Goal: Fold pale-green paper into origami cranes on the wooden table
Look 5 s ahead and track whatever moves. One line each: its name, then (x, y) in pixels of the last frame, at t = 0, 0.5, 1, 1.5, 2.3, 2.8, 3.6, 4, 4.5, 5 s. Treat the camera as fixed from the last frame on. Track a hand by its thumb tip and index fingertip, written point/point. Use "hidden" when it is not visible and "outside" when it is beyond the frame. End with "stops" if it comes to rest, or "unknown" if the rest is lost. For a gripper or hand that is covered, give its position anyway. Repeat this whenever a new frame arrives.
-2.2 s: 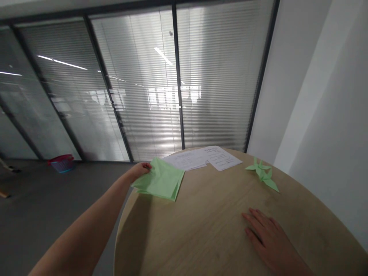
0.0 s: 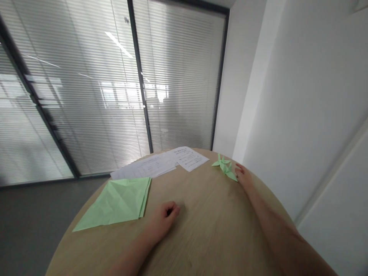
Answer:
pale-green origami crane paper: (229, 171) (227, 177) (219, 191) (199, 223) (196, 231) (197, 230) (195, 233) (196, 221) (195, 224) (190, 221)
left hand: (179, 208)/(173, 217) (180, 209)/(177, 219) (179, 198)/(179, 204) (189, 212)/(191, 200) (190, 210)/(192, 209) (190, 214)/(191, 208) (189, 207)/(185, 214) (192, 212)/(186, 211) (192, 209)/(190, 217) (188, 203)/(187, 206)

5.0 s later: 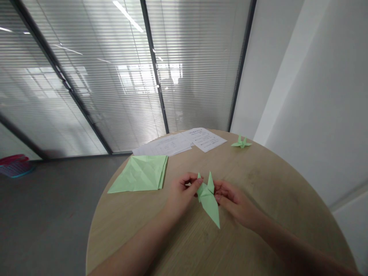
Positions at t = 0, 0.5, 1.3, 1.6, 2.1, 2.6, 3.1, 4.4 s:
pale-green origami crane paper: (208, 197) (207, 193) (211, 187) (216, 188) (212, 183) (213, 181) (212, 181) (219, 207)
left hand: (204, 179)/(202, 182) (205, 179)/(203, 185) (212, 188)/(210, 192) (218, 195)/(212, 195) (216, 196)/(212, 193) (216, 192)/(207, 191) (214, 193)/(209, 190) (209, 197)/(218, 195)
right hand: (212, 197)/(206, 190) (210, 193)/(207, 193) (215, 187)/(212, 181) (212, 192)/(212, 190) (214, 189)/(212, 191) (215, 190)/(214, 188) (214, 194)/(216, 191) (220, 198)/(218, 196)

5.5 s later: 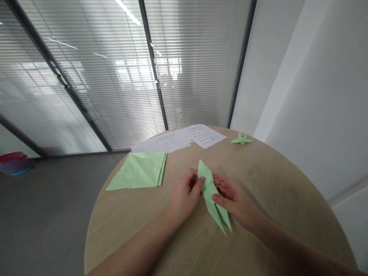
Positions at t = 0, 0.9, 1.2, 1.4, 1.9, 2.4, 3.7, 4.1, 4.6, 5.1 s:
pale-green origami crane paper: (212, 195) (213, 187) (214, 185) (213, 184) (216, 193) (208, 188) (209, 196) (214, 191) (210, 189) (214, 190)
left hand: (204, 178)/(204, 180) (203, 186)/(211, 184) (204, 184)/(210, 185) (203, 184)/(211, 183) (207, 190)/(215, 188) (208, 178)/(205, 186) (210, 185)/(208, 184) (209, 196)/(216, 180) (202, 182)/(206, 174) (211, 186)/(207, 184)
right hand: (212, 196)/(207, 178) (221, 182)/(212, 176) (215, 190)/(210, 176) (219, 181)/(211, 176) (214, 193)/(211, 173) (210, 192)/(204, 188) (214, 190)/(216, 181) (217, 185)/(217, 179) (216, 186)/(219, 181) (220, 183)/(226, 162)

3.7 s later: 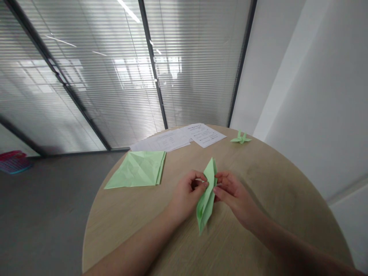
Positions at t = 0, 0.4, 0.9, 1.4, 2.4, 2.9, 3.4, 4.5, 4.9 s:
pale-green origami crane paper: (208, 195) (213, 190) (209, 187) (212, 189) (210, 185) (209, 183) (209, 184) (207, 189) (210, 193)
left hand: (209, 184)/(206, 183) (208, 195)/(214, 179) (201, 181)/(204, 173) (210, 185)/(206, 183) (205, 186)/(205, 175) (198, 183)/(203, 175) (197, 179)/(198, 180) (201, 175)/(198, 180) (201, 176)/(200, 181)
right hand: (212, 189)/(214, 180) (216, 184)/(216, 177) (214, 185)/(218, 180) (218, 182)/(225, 161) (215, 181)/(217, 164) (214, 181)/(212, 170) (214, 183)/(214, 163) (217, 178)/(215, 186) (220, 177)/(224, 184)

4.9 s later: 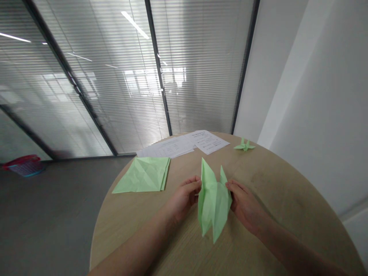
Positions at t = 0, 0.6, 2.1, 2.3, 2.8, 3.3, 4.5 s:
pale-green origami crane paper: (214, 199) (212, 199) (216, 188) (216, 187) (214, 188) (215, 188) (212, 188)
left hand: (205, 182)/(204, 187) (206, 193)/(209, 188) (207, 192)/(209, 187) (205, 190)/(214, 190) (207, 192)/(213, 183) (206, 191)/(210, 182) (208, 192)/(205, 180)
right hand: (224, 183)/(227, 191) (224, 184)/(226, 195) (221, 189)/(219, 186) (222, 190)/(217, 184) (221, 193)/(215, 189) (219, 194)/(221, 195) (223, 197)/(217, 201)

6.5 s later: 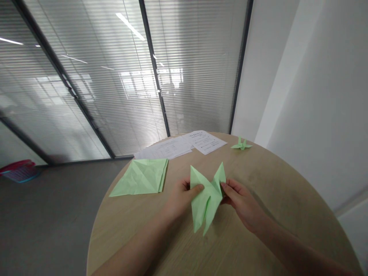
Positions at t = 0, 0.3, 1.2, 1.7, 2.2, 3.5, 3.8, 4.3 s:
pale-green origami crane paper: (207, 197) (211, 197) (204, 191) (197, 179) (199, 178) (211, 189) (212, 192) (209, 193)
left hand: (205, 186)/(205, 187) (202, 182)/(204, 183) (189, 177)/(188, 173) (189, 172)/(189, 169) (188, 173)/(187, 170) (190, 191)/(185, 171) (199, 193)/(206, 194) (214, 206)/(205, 185)
right hand: (219, 183)/(216, 190) (224, 181)/(222, 186) (222, 180)/(226, 189) (221, 186)/(224, 165) (221, 182)/(229, 192) (234, 186)/(231, 165) (235, 190)/(218, 185) (215, 193)/(214, 180)

